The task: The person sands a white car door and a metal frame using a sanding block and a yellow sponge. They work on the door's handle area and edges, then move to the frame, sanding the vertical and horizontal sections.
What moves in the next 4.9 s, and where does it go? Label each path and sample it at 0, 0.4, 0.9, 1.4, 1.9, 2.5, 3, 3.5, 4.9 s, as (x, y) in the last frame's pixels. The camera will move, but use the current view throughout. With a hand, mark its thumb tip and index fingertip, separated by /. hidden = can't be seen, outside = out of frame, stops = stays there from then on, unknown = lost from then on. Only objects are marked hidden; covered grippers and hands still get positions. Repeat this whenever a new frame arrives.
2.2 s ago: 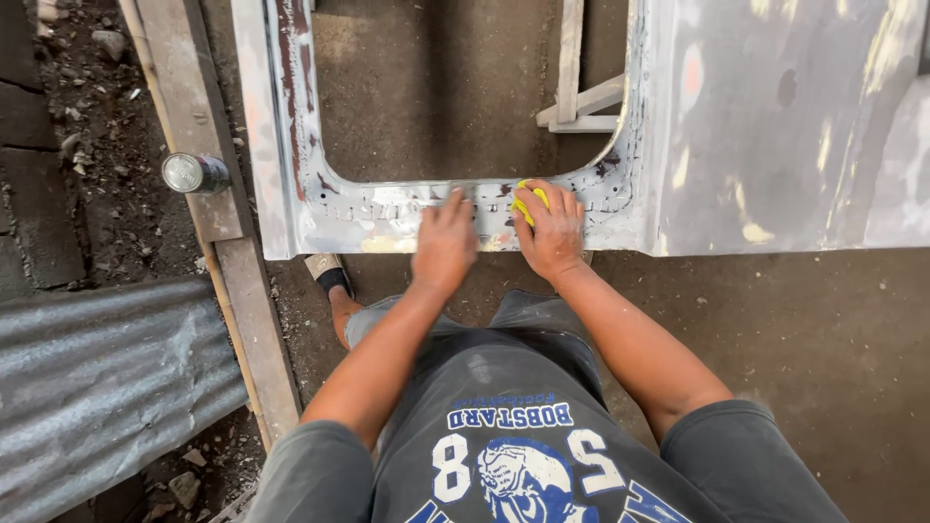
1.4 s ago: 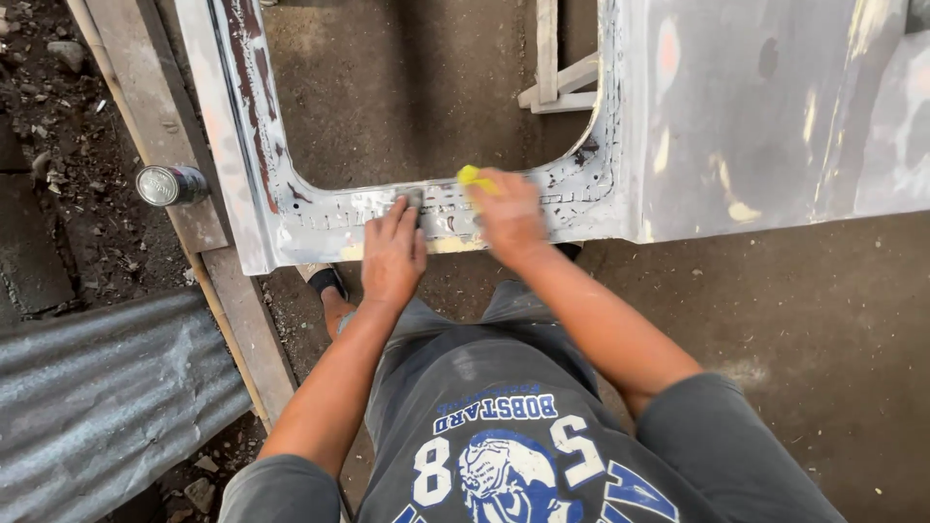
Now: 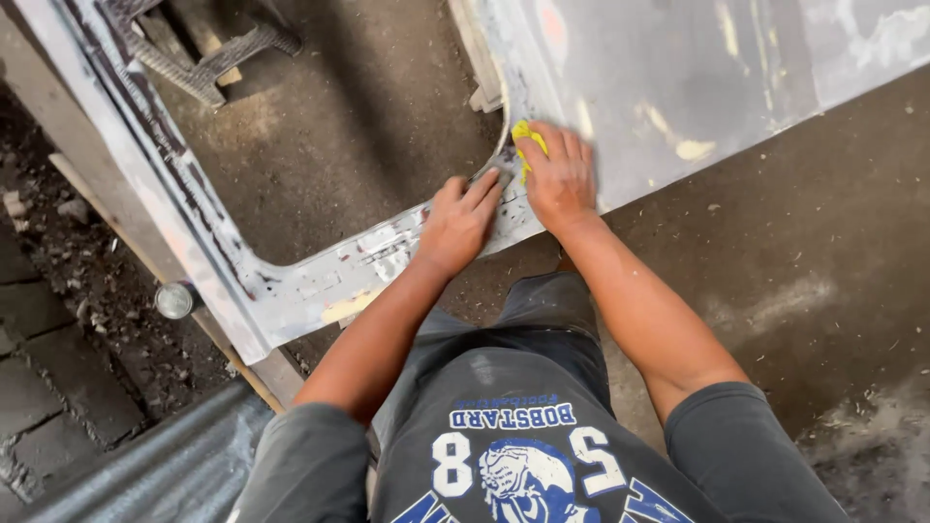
small gray sanding block: (494, 171) (511, 147) (534, 172) (537, 230) (516, 216) (462, 158) (520, 92) (529, 56) (417, 151)
yellow and gray sponge rag: (527, 144) (517, 105) (515, 103) (521, 125) (518, 116) (526, 125) (532, 43) outside (436, 142)
left hand: (485, 216)/(493, 188) (522, 196)/(531, 166) (531, 224)/(537, 193) (528, 269)/(537, 240) (515, 256)/(520, 225) (472, 175)/(460, 154) (534, 86)/(514, 71) (545, 73)/(525, 55) (432, 162)/(415, 141)
right hand: (527, 164)/(516, 140) (526, 122)/(509, 108) (521, 130)/(500, 111) (538, 140)/(507, 126) (545, 129)/(515, 123) (528, 144)/(523, 125) (552, 67)/(524, 43) (525, 5)/outside (446, 139)/(435, 126)

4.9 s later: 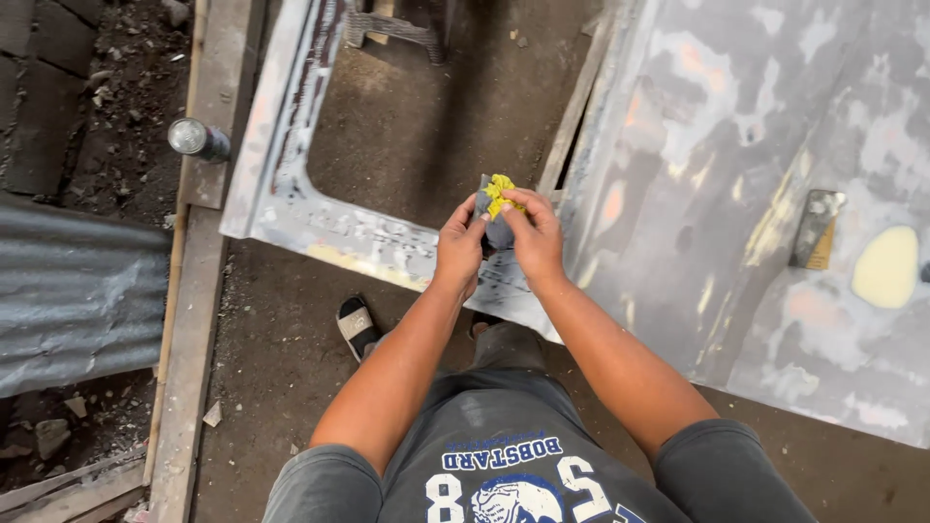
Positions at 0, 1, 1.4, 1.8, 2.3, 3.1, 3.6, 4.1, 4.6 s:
small gray sanding block: (482, 200) (280, 200) (287, 135) (315, 9) (314, 5) outside outside outside outside
yellow and gray sponge rag: (500, 206) (302, 201) (289, 172) (289, 89) (274, 103) (280, 89) (299, 58) (299, 60) (290, 101)
left hand: (487, 215)/(486, 194) (268, 237)/(274, 207) (276, 166)/(283, 136) (303, 46)/(308, 14) (287, 39)/(309, 15) outside outside outside outside
right hand: (507, 210)/(507, 197) (301, 240)/(295, 204) (282, 206)/(278, 171) (272, 115)/(273, 81) (251, 125)/(267, 97) (249, 94)/(283, 82) (270, 53)/(303, 52) (270, 55)/(304, 60) (266, 88)/(296, 104)

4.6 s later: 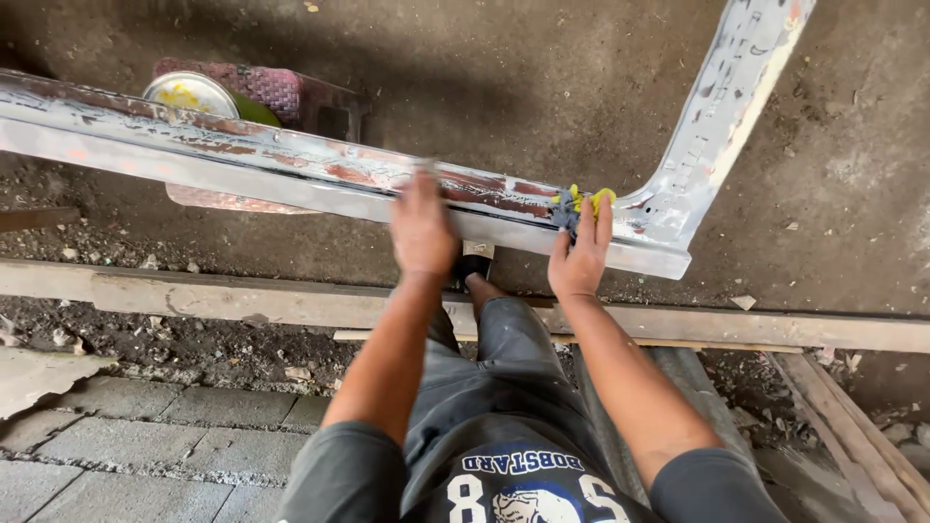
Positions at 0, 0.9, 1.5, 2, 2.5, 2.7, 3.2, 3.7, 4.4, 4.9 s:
small gray sanding block: (424, 171) (273, 150) (278, 149) (321, 151) (325, 151) (353, 167) (321, 155) (233, 135) (77, 99) (38, 89)
yellow and gray sponge rag: (578, 206) (416, 176) (416, 177) (421, 172) (416, 171) (418, 174) (414, 173) (298, 141) (303, 144) (249, 131)
left hand: (444, 213)/(440, 173) (299, 192)/(292, 154) (292, 187)/(288, 153) (329, 189)/(330, 165) (335, 189)/(331, 154) (331, 199)/(344, 163) (298, 190)/(303, 156) (216, 172)/(222, 138) (119, 144)/(106, 110) (76, 135)/(62, 97)
right hand: (564, 233)/(584, 199) (402, 204)/(419, 168) (403, 199)/(421, 165) (409, 200)/(424, 163) (405, 199)/(420, 161) (403, 200)/(416, 163) (402, 195)/(417, 162) (287, 166)/(300, 132) (309, 179)/(307, 138) (240, 160)/(247, 125)

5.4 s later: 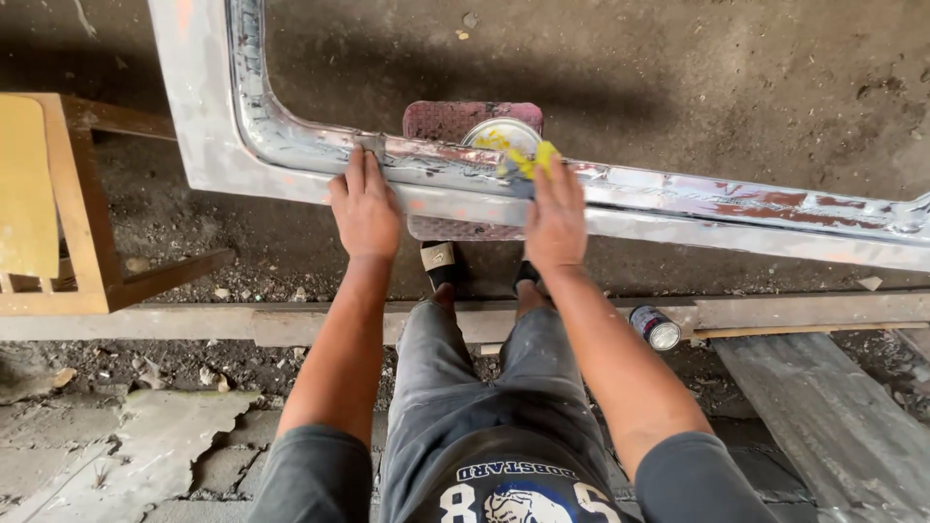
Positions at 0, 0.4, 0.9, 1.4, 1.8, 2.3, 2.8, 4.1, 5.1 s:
small gray sanding block: (371, 147) (428, 159) (435, 165) (425, 147) (327, 149) (343, 165) (322, 144) (212, 93) (217, 128)
yellow and gray sponge rag: (525, 166) (547, 170) (540, 168) (545, 160) (385, 140) (489, 162) (472, 161) (305, 145) (296, 138)
left hand: (395, 189)/(386, 157) (422, 196)/(421, 159) (430, 202)/(427, 162) (413, 194)/(416, 160) (330, 184)/(322, 150) (362, 195)/(349, 184) (352, 183)/(344, 178) (214, 136)/(213, 97) (191, 156)/(212, 128)
right hand: (530, 205)/(538, 167) (528, 196)/(553, 160) (530, 198)/(550, 166) (525, 188)/(548, 162) (382, 178)/(392, 141) (476, 186)/(493, 162) (458, 190)/(472, 162) (309, 183)/(302, 142) (291, 172)/(296, 137)

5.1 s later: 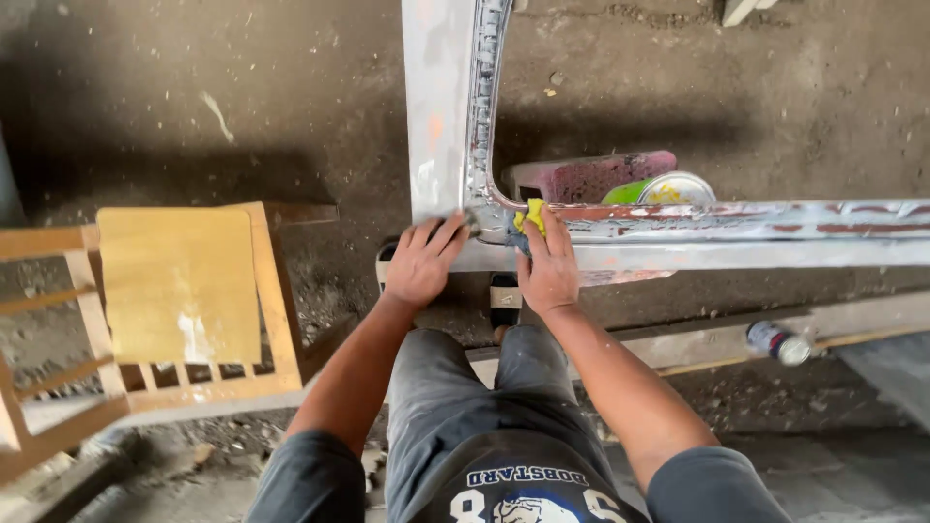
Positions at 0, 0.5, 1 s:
small gray sanding block: (468, 222) (440, 195) (452, 183)
yellow and gray sponge rag: (527, 221) (467, 206) (444, 225)
left hand: (446, 249)/(464, 223) (407, 215)/(432, 192) (417, 191)/(445, 166)
right hand: (521, 250)/(530, 220) (444, 235)/(462, 208) (429, 257)/(438, 226)

